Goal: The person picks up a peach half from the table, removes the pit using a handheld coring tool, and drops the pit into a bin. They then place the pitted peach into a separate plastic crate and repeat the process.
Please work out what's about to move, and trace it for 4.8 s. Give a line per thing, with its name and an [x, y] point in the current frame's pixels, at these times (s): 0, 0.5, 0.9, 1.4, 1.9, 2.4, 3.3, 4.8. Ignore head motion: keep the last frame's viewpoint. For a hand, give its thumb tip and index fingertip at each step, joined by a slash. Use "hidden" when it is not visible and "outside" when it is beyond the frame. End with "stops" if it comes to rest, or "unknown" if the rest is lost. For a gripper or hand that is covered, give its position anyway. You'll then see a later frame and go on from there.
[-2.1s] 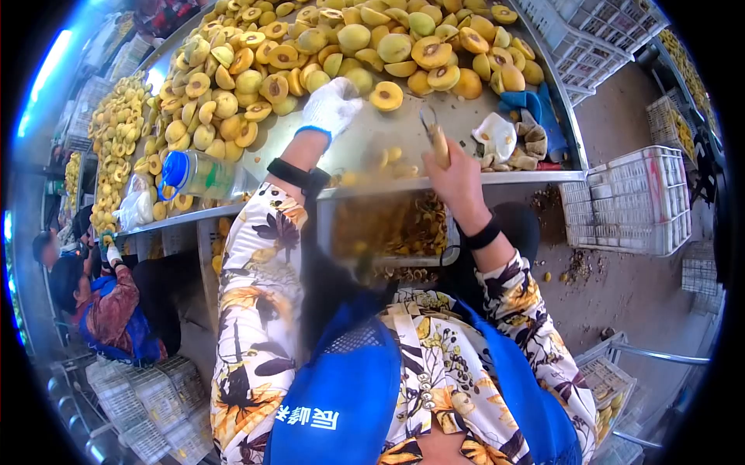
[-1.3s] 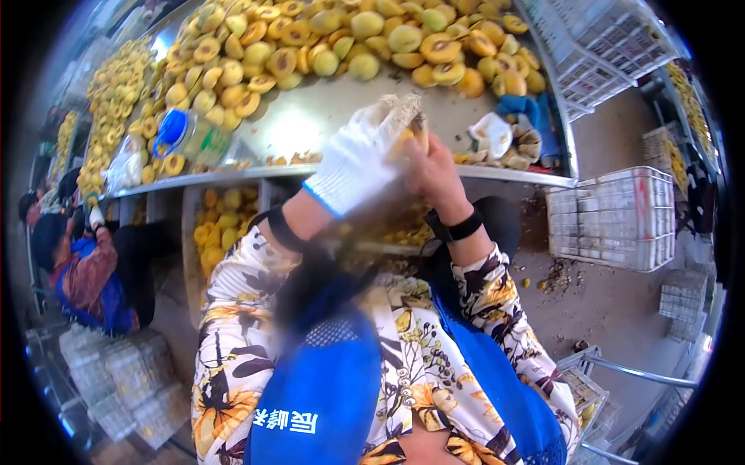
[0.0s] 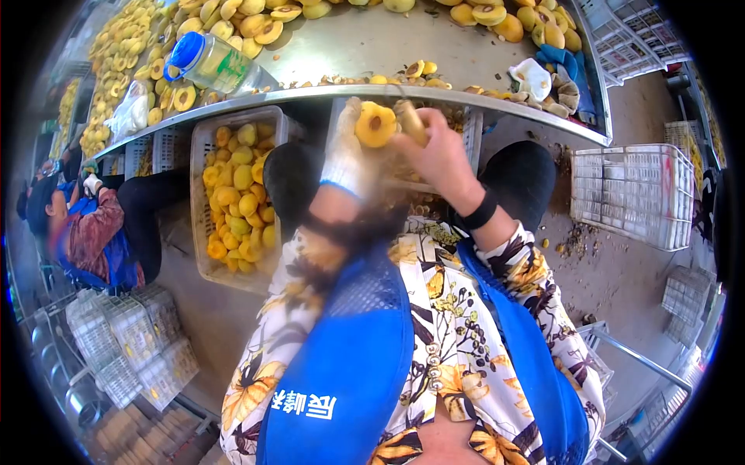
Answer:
wooden-handled coring tool: [409, 117] [403, 138] [406, 135] [400, 152] [396, 158] [394, 162] [374, 187] outside
yellow peach half: [375, 124] [388, 118] [396, 117] [397, 125] [390, 130] [396, 133] hidden hidden
heap of peach halves: outside outside outside outside outside outside outside [438, 16]
left hand: [353, 100]/[379, 105] [356, 103]/[376, 99] [370, 106]/[377, 96] [380, 110]/[387, 105] [374, 96]/[393, 110] [389, 107]/[395, 111] [212, 175]/[201, 179] outside
right hand: [399, 136]/[415, 121] [403, 161]/[416, 157] [403, 163]/[413, 160] [397, 176]/[400, 171] [386, 187]/[386, 185] [385, 189]/[384, 188] [391, 207]/[368, 179] outside

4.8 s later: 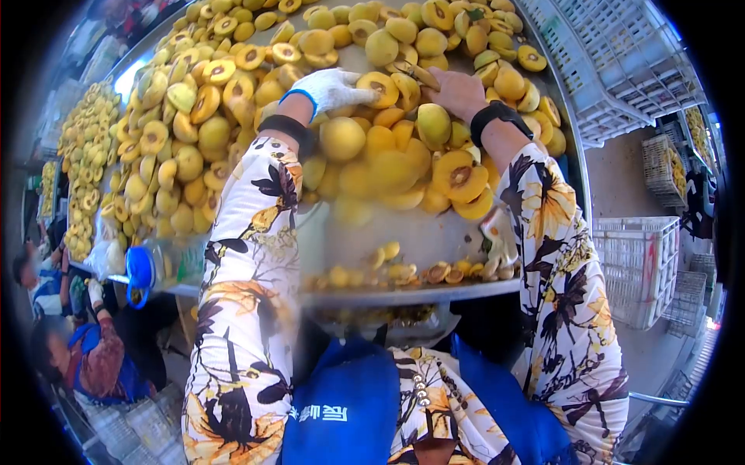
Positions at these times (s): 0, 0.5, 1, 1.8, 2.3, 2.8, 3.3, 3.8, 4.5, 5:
wooden-handled coring tool: [424, 77] [403, 130] [435, 343] [375, 363] [372, 365] [367, 368] [362, 375] [351, 381] [367, 357] [347, 347]
yellow peach half: hidden hidden [326, 271] [350, 347] [357, 357] [354, 357] [356, 353] [336, 344] hidden hidden
yellow peach half: hidden hidden hidden [259, 273] [259, 273] [259, 273] [259, 273] [259, 273] [293, 319] [326, 360]
heap of peach halves: [398, 145] [387, 213] [386, 202] stops
left hand: [377, 97]/[365, 84] [358, 213]/[341, 169] [336, 281]/[317, 243] [319, 331]/[350, 331] [329, 348]/[350, 335] [335, 340]/[362, 335] [330, 342]/[342, 333] [312, 332]/[335, 336] [280, 268]/[264, 251] [339, 369]/[301, 356]
right hand: [425, 91]/[428, 75] [411, 152]/[407, 123] [429, 358]/[439, 338] [373, 377]/[387, 370] [369, 379]/[385, 375] [367, 383]/[380, 376] [356, 388]/[357, 386] [351, 394]/[354, 393] [363, 372]/[370, 363] [336, 367]/[335, 348]

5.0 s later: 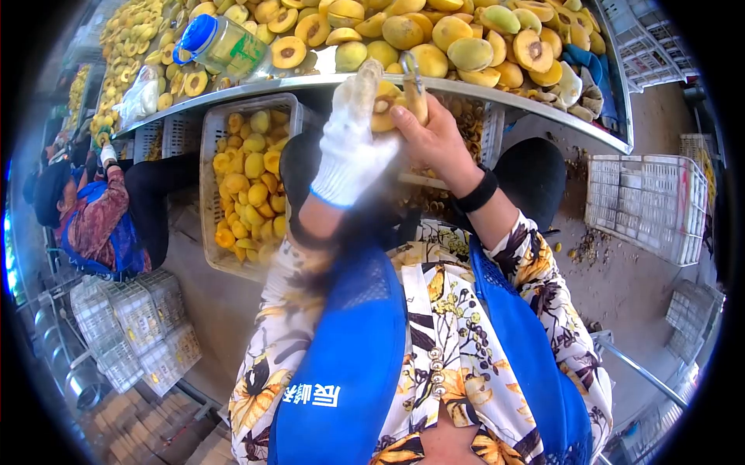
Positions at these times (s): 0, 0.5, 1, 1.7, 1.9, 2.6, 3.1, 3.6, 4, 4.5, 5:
wooden-handled coring tool: [413, 93] [414, 141] [405, 152] [396, 165] [380, 153] [397, 157] [396, 81] [390, 112] [390, 135] [390, 152] [390, 141]
yellow peach half: [385, 107] [389, 123] [397, 128] [398, 137] [377, 123] hidden hidden hidden hidden hidden hidden
yellow peach half: [287, 51] [287, 51] [287, 51] [287, 51] [287, 51] [320, 66] [356, 85] [364, 124] [370, 121] [374, 134] [379, 120]
left hand: [397, 125]/[367, 66] [359, 98]/[381, 100] [378, 105]/[394, 106] [380, 107]/[396, 113] [348, 96]/[368, 104] [303, 53]/[284, 36] [357, 108]/[369, 80] [323, 102]/[355, 96] [338, 102]/[354, 96] [354, 105]/[379, 106] [363, 109]/[365, 96]
right hand: [396, 113]/[395, 106] [409, 160]/[429, 155] [405, 180]/[416, 175] [390, 195]/[393, 195] [381, 180]/[383, 179] [395, 176]/[402, 165] [388, 97]/[383, 99] [379, 125]/[392, 109] [385, 157]/[401, 157] [393, 171]/[401, 168] [389, 170]/[398, 165]

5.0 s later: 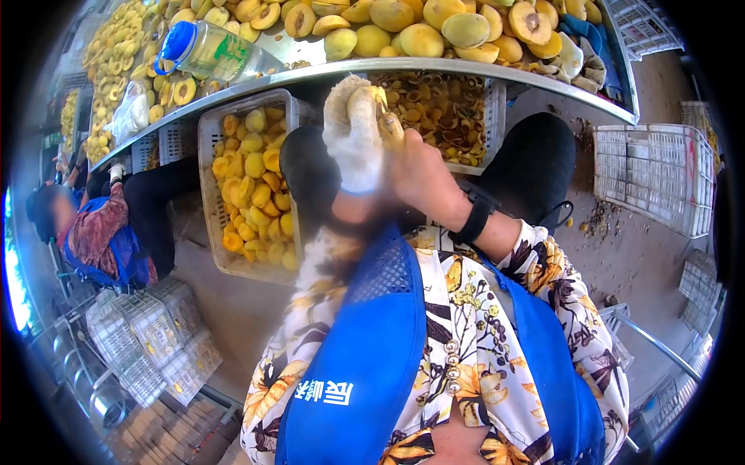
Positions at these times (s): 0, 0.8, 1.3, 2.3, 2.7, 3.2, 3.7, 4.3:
wooden-handled coring tool: [391, 128] [384, 137] [402, 122] [401, 129] [402, 139] [397, 147] [392, 147] [389, 152]
yellow peach half: [377, 107] [364, 102] [385, 101] [394, 113] [386, 115] [386, 119] [392, 120] [395, 129]
left hand: [359, 97]/[359, 82] [329, 81]/[366, 80] [352, 82]/[365, 77] [367, 89]/[381, 84] [358, 81]/[383, 81] [362, 84]/[382, 88] [370, 87]/[383, 89] [386, 107]/[396, 105]
right hand: [393, 158]/[402, 152] [401, 151]/[408, 145] [407, 146]/[416, 142] [407, 156]/[415, 151] [400, 163]/[402, 163] [386, 169]/[385, 168] [387, 169]/[390, 173] [385, 189]/[386, 184]

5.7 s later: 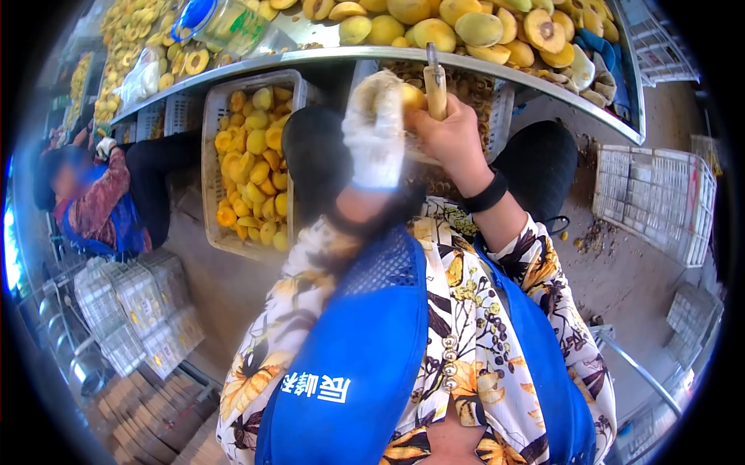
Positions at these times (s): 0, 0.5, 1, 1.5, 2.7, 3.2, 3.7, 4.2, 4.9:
wooden-handled coring tool: [434, 86] [439, 80] [389, 91] [419, 101] [407, 89] [396, 109] [397, 117] [394, 115] [397, 131]
yellow peach half: [410, 99] [366, 103] [374, 110] hidden hidden hidden hidden hidden hidden
greenish-yellow peach half: [355, 30] [355, 30] [355, 30] [355, 30] [385, 66] [384, 82] [395, 85] [388, 89] [399, 105]
left hand: [389, 87]/[391, 79] [325, 85]/[356, 80] [381, 127]/[359, 86] [243, 140]/[235, 134] [346, 49]/[385, 51] [356, 52]/[381, 60] [382, 59]/[387, 62] [375, 62]/[385, 64] [394, 81]/[401, 79]
right hand: [414, 105]/[423, 102] [421, 99]/[430, 96] [389, 111]/[398, 102] [418, 114]/[431, 112] [404, 113]/[422, 114] [398, 133]/[412, 131] [396, 139]/[404, 136] [385, 147]/[388, 146] [390, 158]/[388, 157]

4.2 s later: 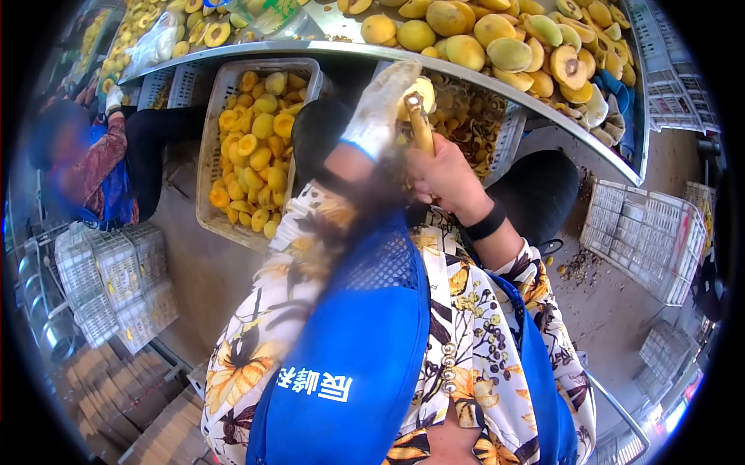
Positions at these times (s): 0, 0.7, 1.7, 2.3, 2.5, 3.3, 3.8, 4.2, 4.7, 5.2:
wooden-handled coring tool: [419, 124] [418, 139] [416, 147] [451, 128] [454, 138] [455, 117] [431, 105] [429, 122] [413, 127] [419, 137]
greenish-yellow peach half: [418, 98] [425, 115] [424, 120] [397, 106] [369, 104] hidden hidden hidden hidden hidden
yellow peach half: [378, 29] [378, 29] [378, 29] [378, 29] [378, 29] [390, 15] [412, 83] [411, 91] [413, 97] hidden
left hand: [411, 69]/[418, 72] [426, 91]/[431, 90] [422, 105]/[424, 104] [366, 80]/[399, 91] [333, 80]/[372, 85] [384, 7]/outside [388, 51]/[413, 55] [402, 51]/[428, 71] [395, 63]/[415, 79] [322, 22]/[301, 10]
right hand: [406, 154]/[408, 154] [408, 165]/[405, 164] [402, 176]/[403, 172] [439, 154]/[434, 151] [447, 159]/[456, 152] [446, 136]/[460, 113] [425, 127]/[441, 120] [422, 140]/[434, 138] [409, 154]/[408, 165] [420, 156]/[427, 148]

